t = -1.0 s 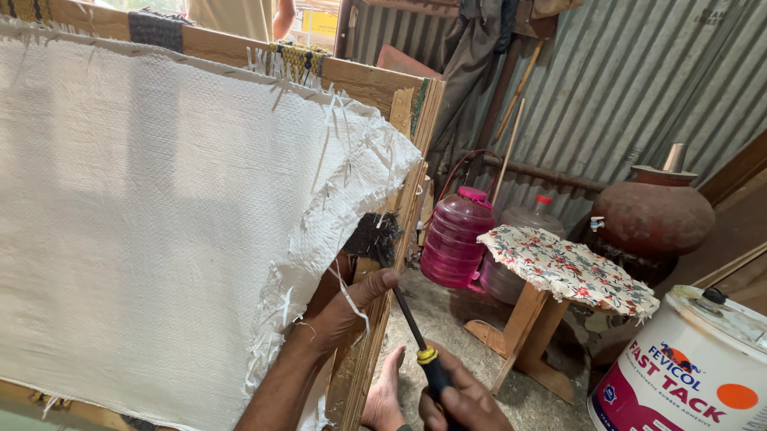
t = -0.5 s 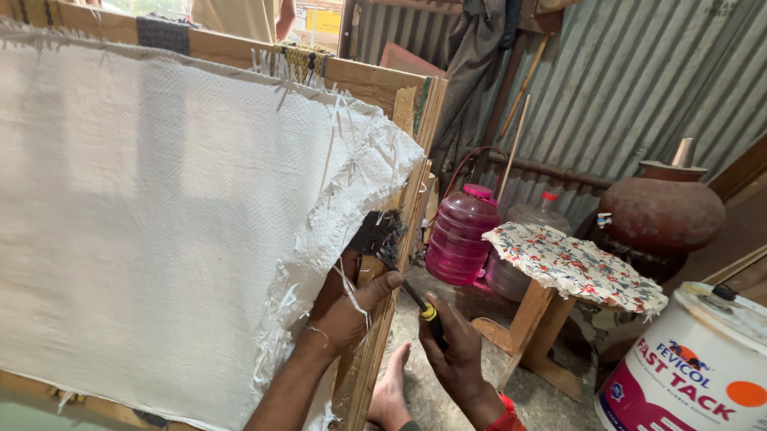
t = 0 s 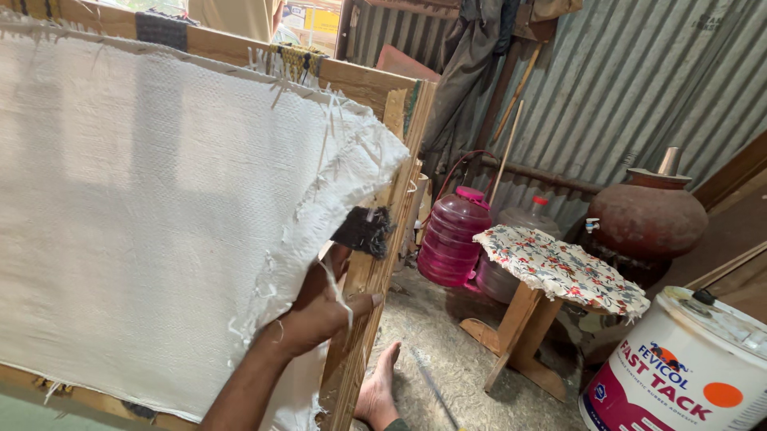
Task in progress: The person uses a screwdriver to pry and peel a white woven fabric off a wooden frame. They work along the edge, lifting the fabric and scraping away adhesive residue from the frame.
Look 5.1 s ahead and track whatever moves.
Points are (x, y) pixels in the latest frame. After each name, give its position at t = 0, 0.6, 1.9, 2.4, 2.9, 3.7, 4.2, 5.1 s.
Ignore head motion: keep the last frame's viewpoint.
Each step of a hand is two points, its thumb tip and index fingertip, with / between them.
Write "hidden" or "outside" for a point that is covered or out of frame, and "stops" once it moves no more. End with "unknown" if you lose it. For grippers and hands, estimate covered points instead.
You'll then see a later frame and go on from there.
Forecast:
black and yellow screwdriver: (443, 405) (436, 409) (455, 360) (427, 341) (431, 347) (428, 343) (426, 332) (419, 328)
frayed black webbing strap: (363, 231) (371, 231) (377, 223) (384, 220) (383, 229) stops
left hand: (387, 282)/(347, 244) (376, 254)/(376, 242) (374, 235)/(377, 220) (379, 245)/(374, 224) (391, 261)/(368, 207) (417, 271)/(366, 211) (410, 257)/(370, 219) (396, 263)/(368, 213)
right hand: (398, 343)/(333, 354) (402, 347)/(343, 355) (470, 392)/(438, 369) (463, 374)/(417, 365) (462, 378)/(416, 365) (459, 378)/(413, 366) (468, 369)/(414, 345) (423, 370)/(407, 330)

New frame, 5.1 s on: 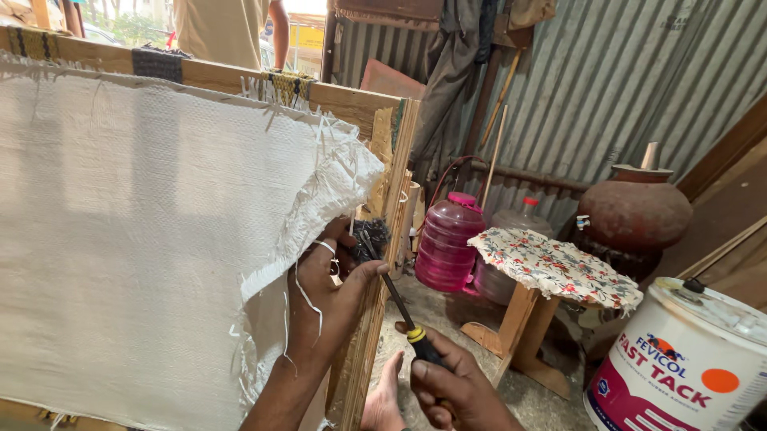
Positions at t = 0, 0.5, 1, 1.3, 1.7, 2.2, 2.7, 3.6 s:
black and yellow screwdriver: (413, 330) (426, 339) (479, 341) (510, 342) (452, 315) (440, 319) (445, 310) (433, 295)
frayed black webbing strap: (368, 237) (365, 234) (360, 240) (372, 234) (357, 230) (356, 233) (352, 239) (353, 243)
left hand: (385, 269)/(355, 223) (382, 275)/(371, 255) (395, 318)/(380, 312) (396, 238)/(377, 221) (360, 243)/(354, 229) (366, 247)/(352, 249) (375, 244)/(366, 264) (381, 235)/(365, 227)
right hand: (419, 372)/(402, 333) (424, 369)/(428, 324) unknown

